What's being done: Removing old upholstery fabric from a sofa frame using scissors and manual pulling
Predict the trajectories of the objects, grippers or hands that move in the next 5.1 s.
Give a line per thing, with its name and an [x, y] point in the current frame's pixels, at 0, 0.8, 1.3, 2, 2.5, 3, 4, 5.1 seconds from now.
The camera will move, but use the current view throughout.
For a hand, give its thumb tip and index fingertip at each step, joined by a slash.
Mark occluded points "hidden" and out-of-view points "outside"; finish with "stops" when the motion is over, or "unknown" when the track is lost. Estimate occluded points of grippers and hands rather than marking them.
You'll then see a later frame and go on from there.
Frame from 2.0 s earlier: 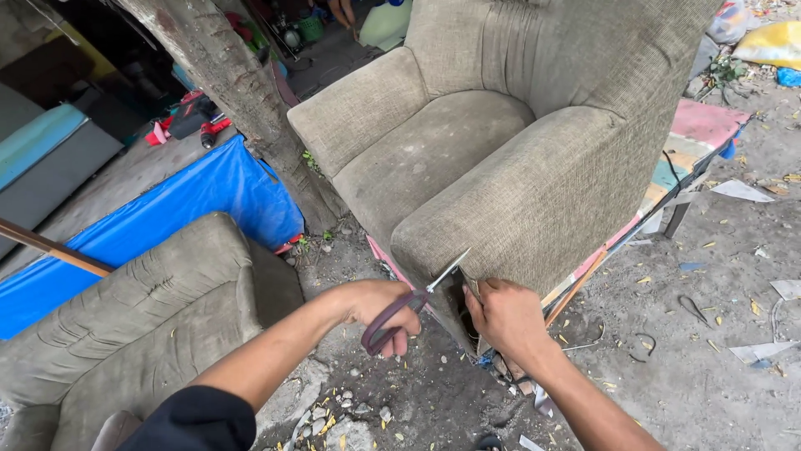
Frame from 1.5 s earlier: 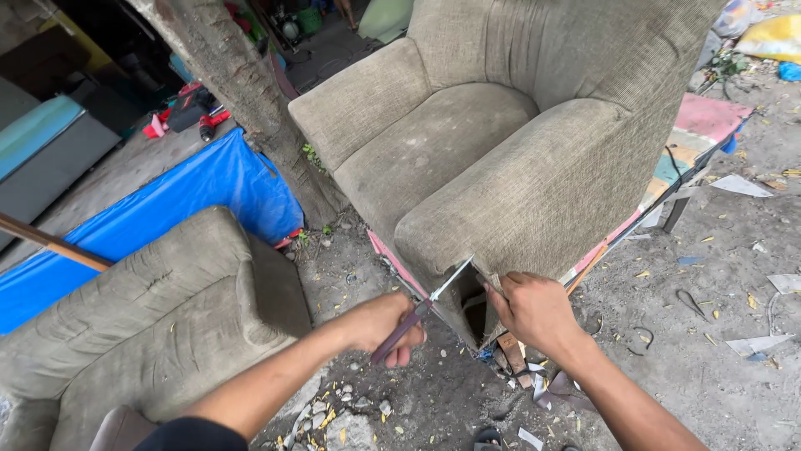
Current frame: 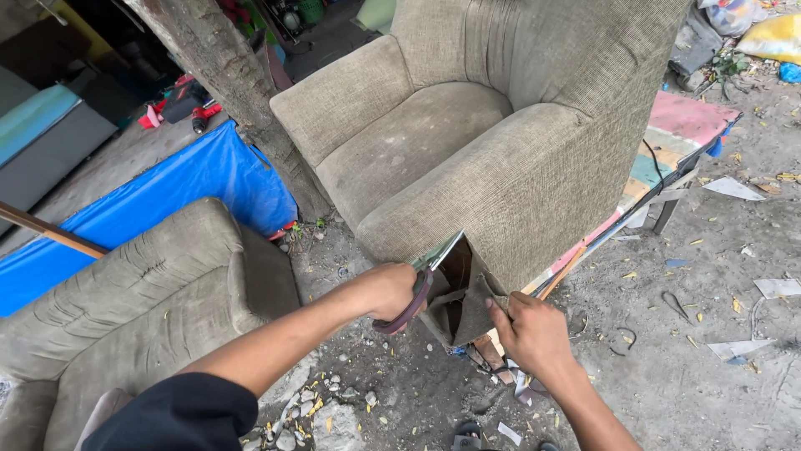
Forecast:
purple-handled scissors: [423, 278] [401, 295] [423, 276] [437, 268] [439, 264] [444, 267] [461, 254] [471, 238]
grey-green upholstery fabric panel: [482, 301] [468, 287] [475, 297] [483, 290] [484, 293] [498, 282] [510, 278] [528, 269]
left hand: [424, 309]/[417, 313] [418, 326]/[381, 328] [428, 306]/[409, 304] [442, 296]/[427, 304] [429, 287]/[423, 292] [437, 298]/[428, 308] [456, 286]/[439, 286] [469, 252]/[445, 266]
right hand: [490, 302]/[513, 331] [459, 254]/[469, 235] [477, 262]/[485, 273] [475, 258]/[492, 276] [475, 257]/[492, 276] [511, 258]/[523, 285] [530, 273]/[549, 296] [524, 220]/[547, 247]

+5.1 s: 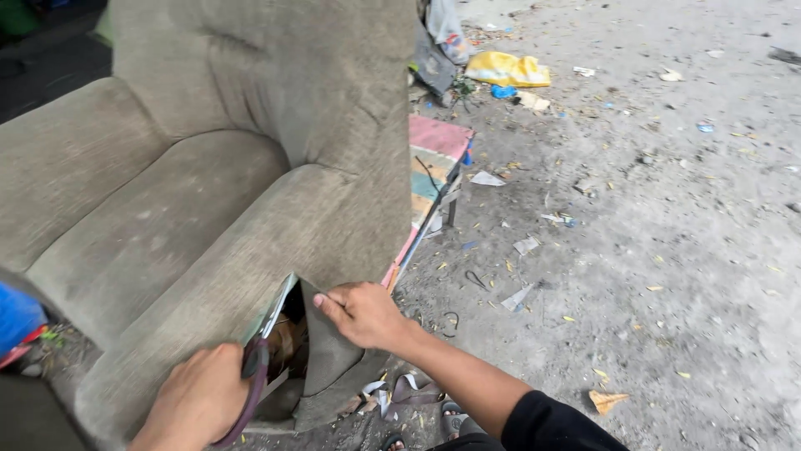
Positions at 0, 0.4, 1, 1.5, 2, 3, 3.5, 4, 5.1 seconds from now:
purple-handled scissors: [258, 343] [267, 333] [272, 328] [278, 320] [290, 308] [292, 337] [263, 322] [281, 307] [306, 263]
grey-green upholstery fabric panel: [333, 351] [341, 348] [322, 344] [329, 344] [335, 343] [343, 335] [337, 323] [350, 293] [368, 301]
left hand: [256, 365]/[233, 389] [265, 363]/[244, 380] [264, 370]/[253, 375] [287, 361]/[267, 370] [280, 334]/[276, 337] [309, 366]/[280, 368] [244, 346]/[231, 330] [264, 327]/[262, 326] [308, 264]/[288, 275]
right hand: [316, 300]/[347, 318] [331, 301]/[356, 323] [310, 274]/[337, 286] [311, 279]/[337, 294] [318, 280]/[346, 298] [318, 276]/[333, 279] [328, 272]/[328, 281] [332, 267]/[368, 260] [330, 278]/[357, 261]

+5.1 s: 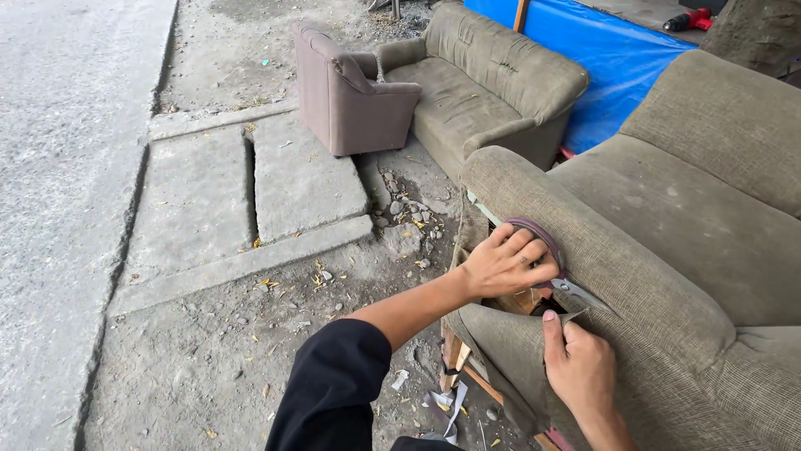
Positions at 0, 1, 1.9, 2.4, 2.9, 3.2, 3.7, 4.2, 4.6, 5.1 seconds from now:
purple-handled scissors: [556, 278] [575, 298] [595, 326] [592, 337] [590, 332] [602, 327] [601, 327] [596, 321] [590, 320] [623, 338]
grey-green upholstery fabric panel: [513, 353] [522, 352] [544, 373] [557, 395] [580, 386] [581, 390] [573, 392] [565, 398] [564, 398] [565, 406]
left hand: [552, 277]/[546, 261] [563, 282]/[562, 281] [581, 304]/[578, 315] [577, 315]/[572, 320] [566, 312]/[576, 309] [576, 306]/[591, 305] [580, 297]/[594, 296] [571, 300]/[585, 298] [563, 297]/[578, 295] [595, 319]/[607, 318]
right hand: [547, 317]/[565, 360] [538, 351]/[549, 393] [524, 395]/[538, 439] [535, 441]/outside [627, 370]/[636, 410] [646, 385]/[634, 433] [654, 393]/[643, 441] [646, 394]/[640, 446] [640, 394]/[633, 443] [641, 411]/outside

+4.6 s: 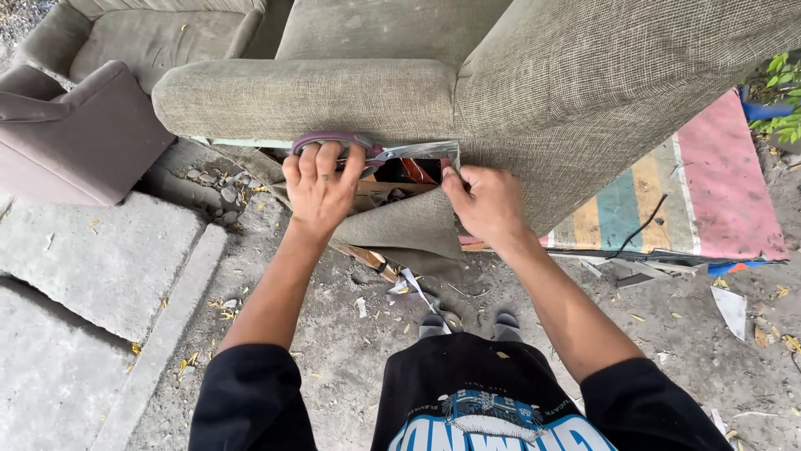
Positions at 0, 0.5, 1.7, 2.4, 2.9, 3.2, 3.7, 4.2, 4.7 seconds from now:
purple-handled scissors: [376, 154] [403, 147] [442, 167] [430, 182] [431, 175] [455, 163] [472, 160] stops
grey-green upholstery fabric panel: [407, 225] [414, 229] [476, 227] [480, 210] [478, 226] [481, 228] [492, 229] [511, 230] [522, 228]
left hand: [342, 156]/[352, 144] [372, 151]/[383, 141] [415, 185]/[421, 175] [401, 204]/[407, 189] [403, 196]/[409, 179] [429, 177]/[439, 165] [446, 180]/[454, 173] [456, 189]/[465, 181] [462, 192]/[458, 178]
right hand: [443, 174]/[464, 209] [454, 183]/[465, 219] [493, 234]/[515, 253] [495, 164]/[521, 184] [500, 173]/[530, 199] [503, 174]/[528, 200] [512, 196]/[537, 217] [530, 210]/[552, 231] [543, 216]/[565, 237]

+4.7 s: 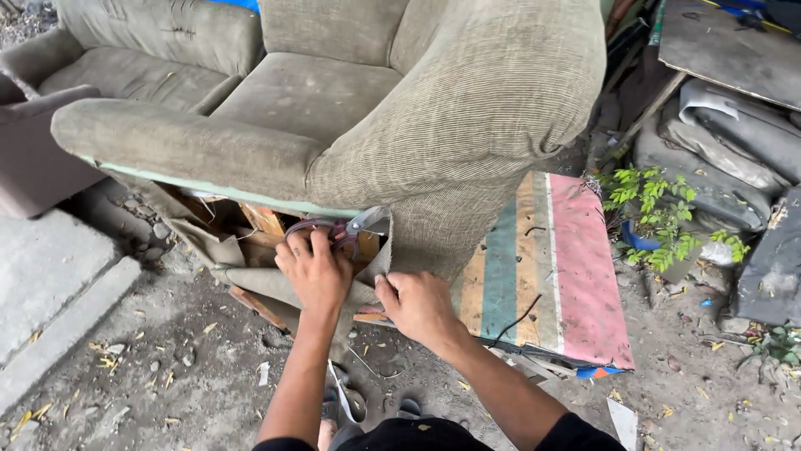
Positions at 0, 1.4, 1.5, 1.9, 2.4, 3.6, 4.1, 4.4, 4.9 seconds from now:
purple-handled scissors: [345, 229] [358, 221] [359, 223] [361, 223] [338, 238] [373, 223] [382, 217] [378, 212] [360, 245]
grey-green upholstery fabric panel: [357, 291] [359, 280] [363, 281] [370, 287] [354, 276] [374, 291] [391, 303] [396, 298] [382, 285]
left hand: [330, 255]/[324, 241] [344, 240]/[338, 234] [346, 241]/[336, 232] [351, 242]/[342, 235] [318, 256]/[316, 251] [360, 245]/[350, 232] [370, 240]/[363, 230] [364, 239]/[358, 224] [357, 264]/[342, 249]
right hand: [375, 283]/[395, 306] [380, 236]/[396, 261] [382, 238]/[397, 264] [382, 248]/[400, 270] [388, 218]/[404, 247] [399, 236]/[410, 264] [409, 244]/[423, 268] [430, 256]/[440, 286] [417, 212]/[420, 238]

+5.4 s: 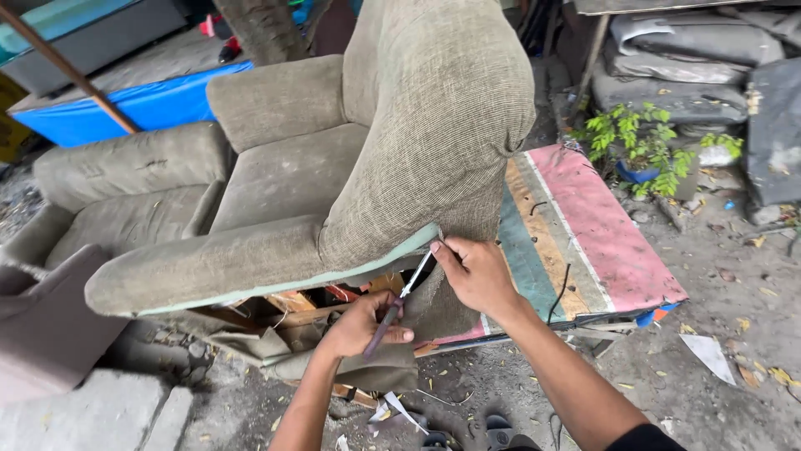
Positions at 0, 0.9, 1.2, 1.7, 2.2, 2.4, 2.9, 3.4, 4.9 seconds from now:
purple-handled scissors: [398, 303] [403, 268] [401, 269] [400, 269] [393, 271] [381, 274] [400, 261] [405, 253] [451, 265]
grey-green upholstery fabric panel: [425, 313] [366, 323] [360, 325] [355, 337] [360, 337] [368, 330] [366, 325] [386, 317] [480, 276]
left hand: [413, 337]/[401, 318] [402, 299]/[408, 287] [400, 301]/[401, 296] [397, 304]/[384, 304] [383, 300]/[373, 303] [375, 306]/[363, 311] [400, 300]/[395, 298] [400, 288]/[394, 289] [465, 298]/[454, 297]
right hand: [437, 235]/[457, 265] [434, 235]/[441, 247] [428, 238]/[435, 251] [443, 253]/[456, 273] [451, 258]/[463, 283] [436, 236]/[453, 253] [443, 223]/[462, 244] [465, 232]/[477, 260] [481, 198]/[497, 206]

